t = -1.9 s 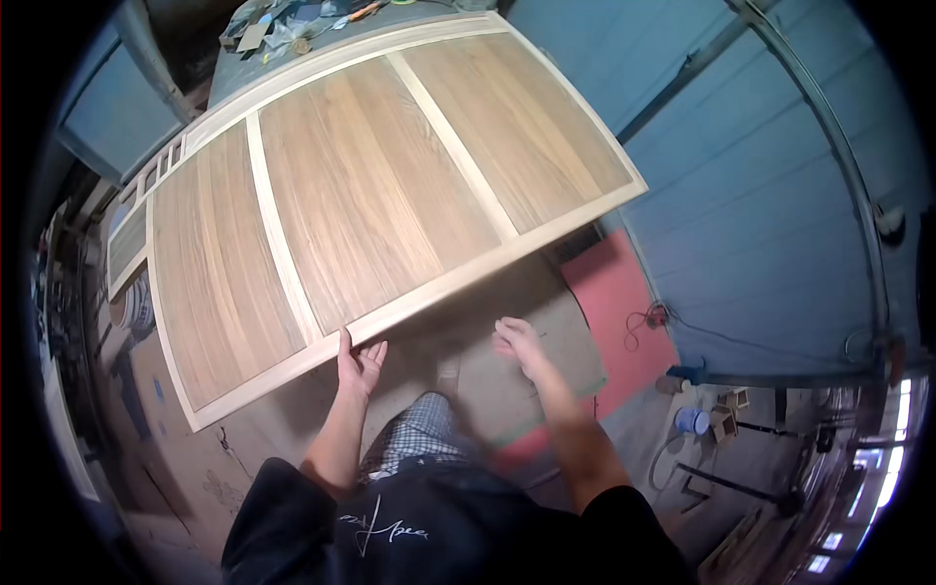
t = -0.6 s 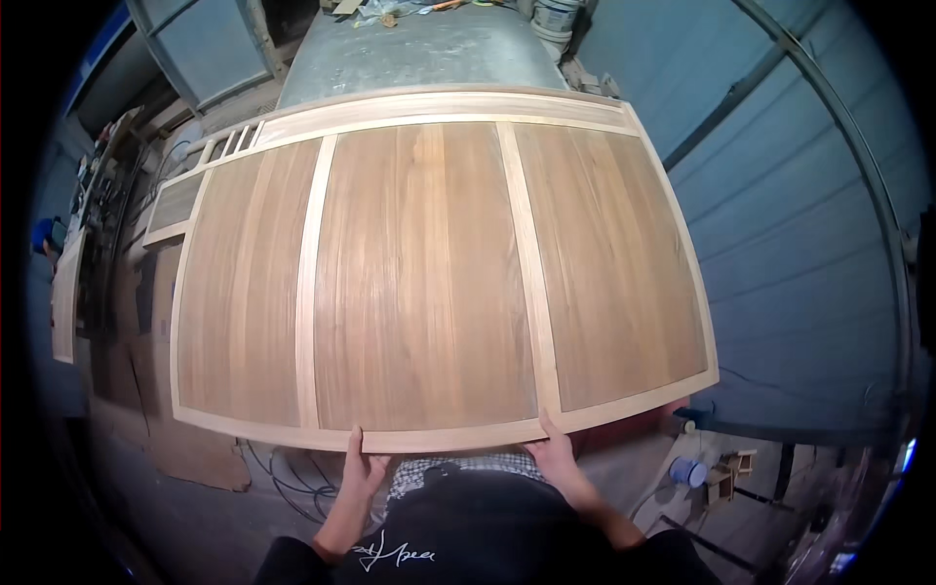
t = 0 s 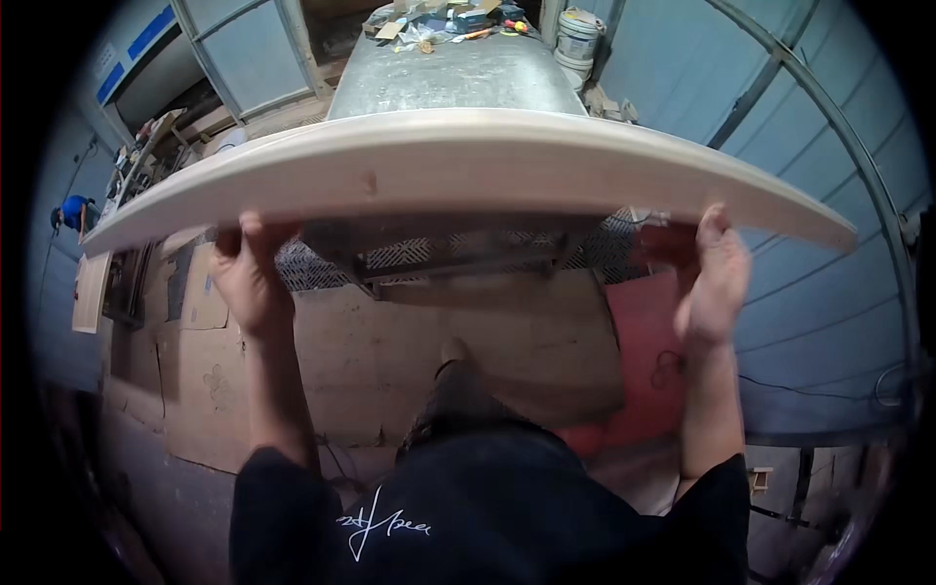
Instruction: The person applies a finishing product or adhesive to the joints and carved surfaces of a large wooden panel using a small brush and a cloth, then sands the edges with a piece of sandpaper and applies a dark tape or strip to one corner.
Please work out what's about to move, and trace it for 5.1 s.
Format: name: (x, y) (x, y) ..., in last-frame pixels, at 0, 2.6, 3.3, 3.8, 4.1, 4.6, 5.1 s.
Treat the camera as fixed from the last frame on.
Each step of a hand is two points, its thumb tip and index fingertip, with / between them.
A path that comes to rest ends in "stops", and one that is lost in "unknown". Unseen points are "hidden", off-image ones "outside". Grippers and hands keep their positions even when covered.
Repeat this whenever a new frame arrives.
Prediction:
large wooden panel: (461, 164) (374, 40) (366, 33) (366, 44) (358, 51) (360, 50) (361, 57)
left hand: (244, 213)/(258, 199) (276, 168)/(287, 180) (280, 229)/(296, 245) (277, 230)/(296, 244) (280, 226)/(300, 244) (265, 234)/(264, 263) (253, 208)/(244, 233)
right hand: (709, 208)/(686, 207) outside outside outside outside outside outside

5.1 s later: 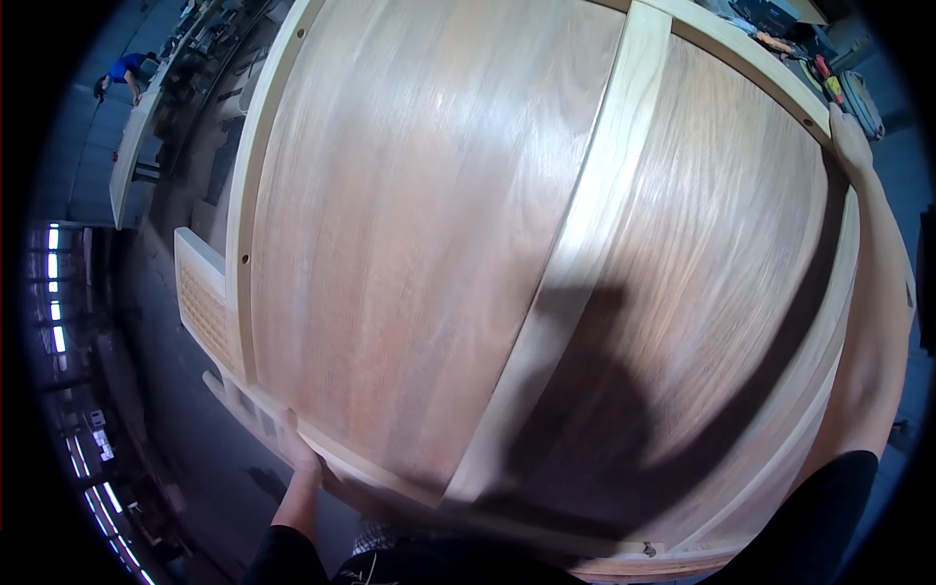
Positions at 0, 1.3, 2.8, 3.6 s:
large wooden panel: (585, 307) (592, 334) (532, 328) (579, 309)
left hand: (258, 402)/(250, 397) (309, 402)/(297, 377) (280, 467)/(266, 447) (166, 319)/(168, 311)
right hand: (832, 105)/(834, 116) (594, 568)/(587, 564) (312, 449)/(315, 438) (278, 319)/(288, 302)

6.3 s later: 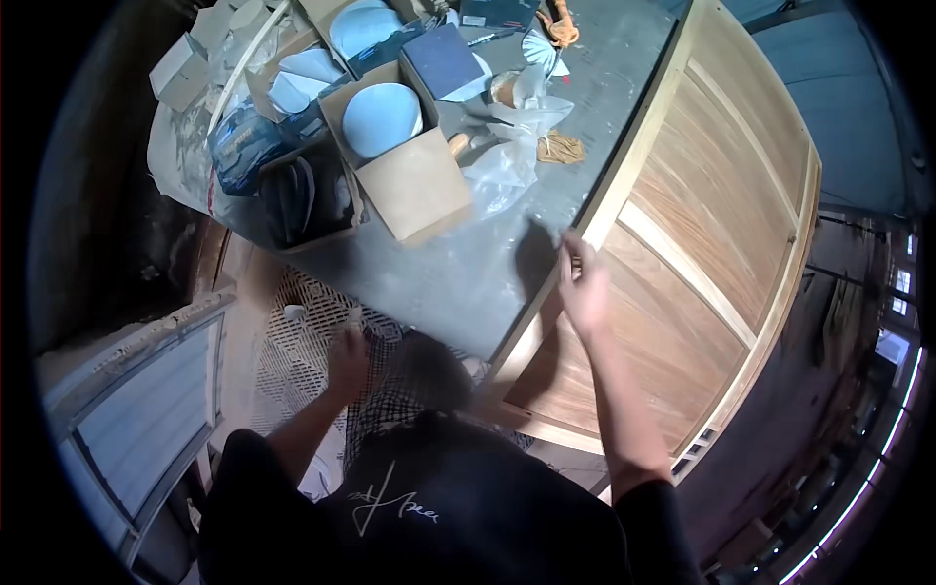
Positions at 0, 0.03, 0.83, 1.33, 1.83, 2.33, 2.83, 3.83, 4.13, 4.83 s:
small yellow-handled blade tool: (354, 317) (336, 327) (333, 321) (323, 386) (328, 385) (333, 384) (384, 355) (515, 381) (544, 405) (563, 549)
wooden-handled chisel: (456, 146) (456, 146) (383, 300) (351, 385) (340, 392) (348, 390) (417, 267) (445, 228) stops
plastic bag of brown putty: (515, 154) (515, 154) (515, 154) (515, 154) (515, 154) (515, 154) (515, 154) (519, 136) (633, 178) (560, 524)
left hand: (363, 327)/(360, 328) (340, 329)/(339, 334) (339, 329)/(348, 331) (328, 395)/(339, 404) (325, 420)/(335, 428) (328, 399)/(332, 394) (382, 362)/(388, 358) (535, 142)/(552, 119) (651, 167)/(684, 153) (570, 522)/(576, 514)
right hand: (567, 257)/(567, 242) (565, 233)/(566, 217) (516, 138)/(509, 128) (370, 387)/(374, 378) (360, 385)/(358, 377) (378, 385)/(374, 379) (453, 283)/(443, 258) (525, 393)/(520, 391) (549, 413)/(542, 408) (564, 554)/(561, 543)

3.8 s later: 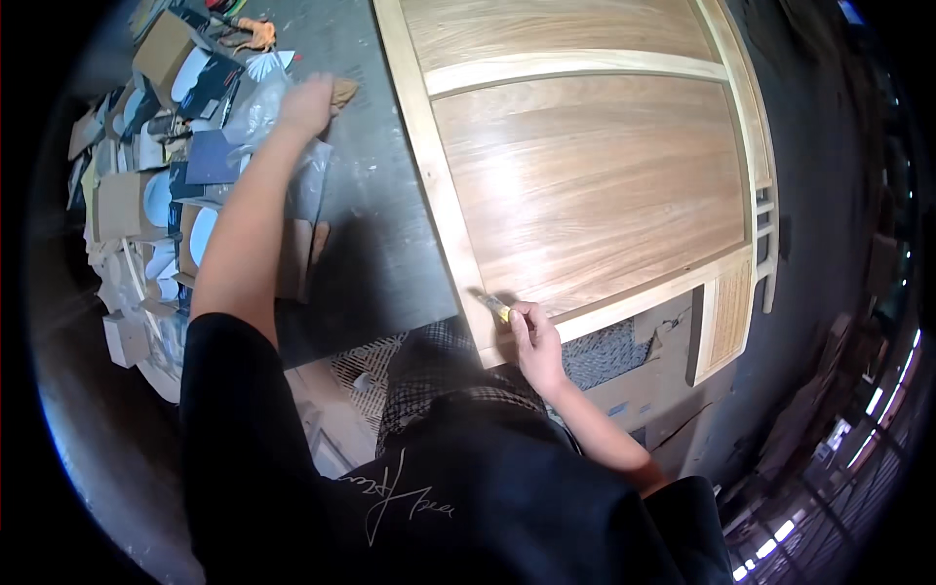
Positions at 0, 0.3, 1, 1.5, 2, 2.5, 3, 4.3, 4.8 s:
small yellow-handled blade tool: (497, 309) (540, 310) (671, 444) (690, 459) (705, 434) (717, 421) (721, 417) (700, 384) (700, 376)
plastic bag of brown putty: (314, 124) (334, 75) (635, 431) (680, 436) (695, 378) (717, 354) (723, 350) (660, 287) (661, 288)
left hand: (334, 112)/(327, 84) (355, 42)/outside (655, 414)/(652, 403) (686, 424)/(678, 423) (686, 393)/(683, 385) (696, 381)/(700, 375) (702, 379)/(703, 373) (651, 303)/(647, 292) (650, 305)/(648, 294)
right hand: (514, 313)/(513, 313) (550, 315)/(542, 314) (674, 450)/(665, 438) (692, 456)/(691, 448) (707, 431)/(704, 425) (719, 416)/(719, 412) (723, 412)/(722, 408) (693, 391)/(700, 384) (689, 384)/(699, 378)

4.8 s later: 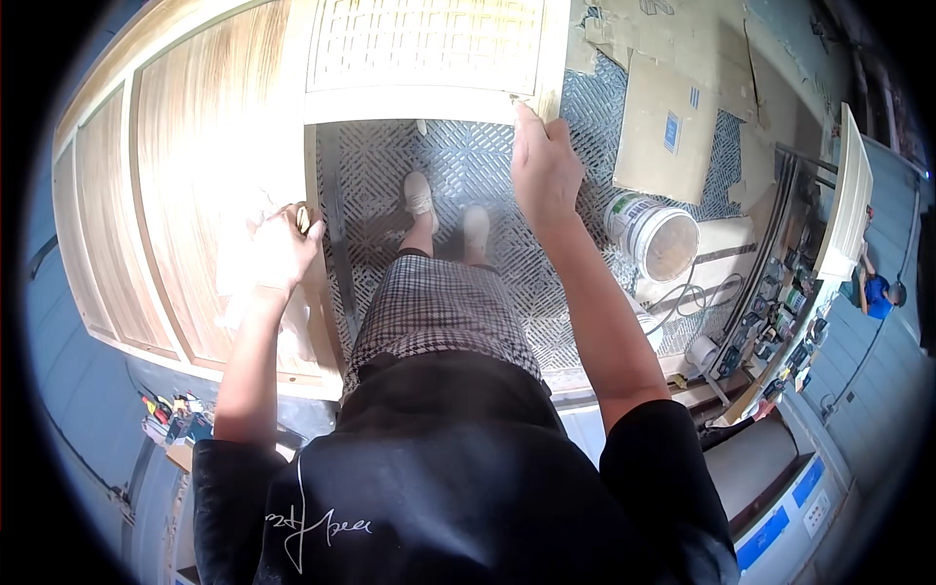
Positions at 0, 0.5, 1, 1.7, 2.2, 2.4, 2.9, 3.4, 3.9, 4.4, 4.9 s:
small yellow-handled blade tool: (519, 104) (528, 107) (514, 110) outside outside outside outside outside outside outside outside
plastic bag of brown putty: (260, 256) (276, 256) (264, 254) (250, 277) (240, 282) (243, 288) (237, 289) (199, 284) (218, 255) (215, 253) (216, 247)
left hand: (318, 220)/(307, 220) (323, 224)/(311, 221) (325, 221)/(315, 212) (302, 243)/(294, 239) (291, 248)/(285, 249) (292, 256)/(287, 253) (286, 255)/(282, 252) (226, 226)/(219, 239) (237, 177)/(230, 191) stops
right hand: (521, 133)/(523, 106) (532, 137)/(532, 107) (522, 140)/(516, 117) outside outside (534, 2)/outside outside outside outside stops

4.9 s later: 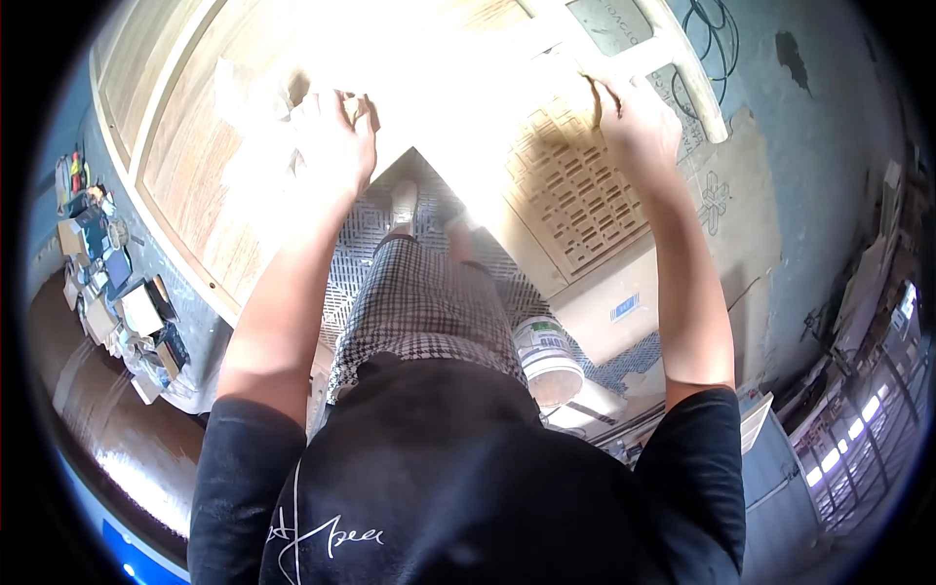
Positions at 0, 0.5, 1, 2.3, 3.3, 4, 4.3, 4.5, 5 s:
small yellow-handled blade tool: (592, 85) (505, 194) (512, 171) (533, 228) (223, 303) (173, 271) (160, 262) stops
plastic bag of brown putty: (278, 139) (314, 122) (324, 118) (317, 116) (241, 340) (176, 302) (171, 296) stops
left hand: (362, 102)/(342, 98) (383, 98)/(361, 96) (403, 95)/(379, 90) (409, 99)/(394, 80) (204, 299)/(210, 309) (155, 275)/(142, 270) (121, 190)/(121, 184) (126, 172)/(129, 168) (122, 180)/(121, 178)
right hand: (598, 88)/(593, 76) (485, 205)/(486, 184) (502, 186)/(501, 166) (527, 233)/(536, 217) (232, 295)/(235, 281) (160, 240)/(160, 229) (175, 237)/(175, 230) (211, 244)/(214, 234) (214, 259)/(219, 250)

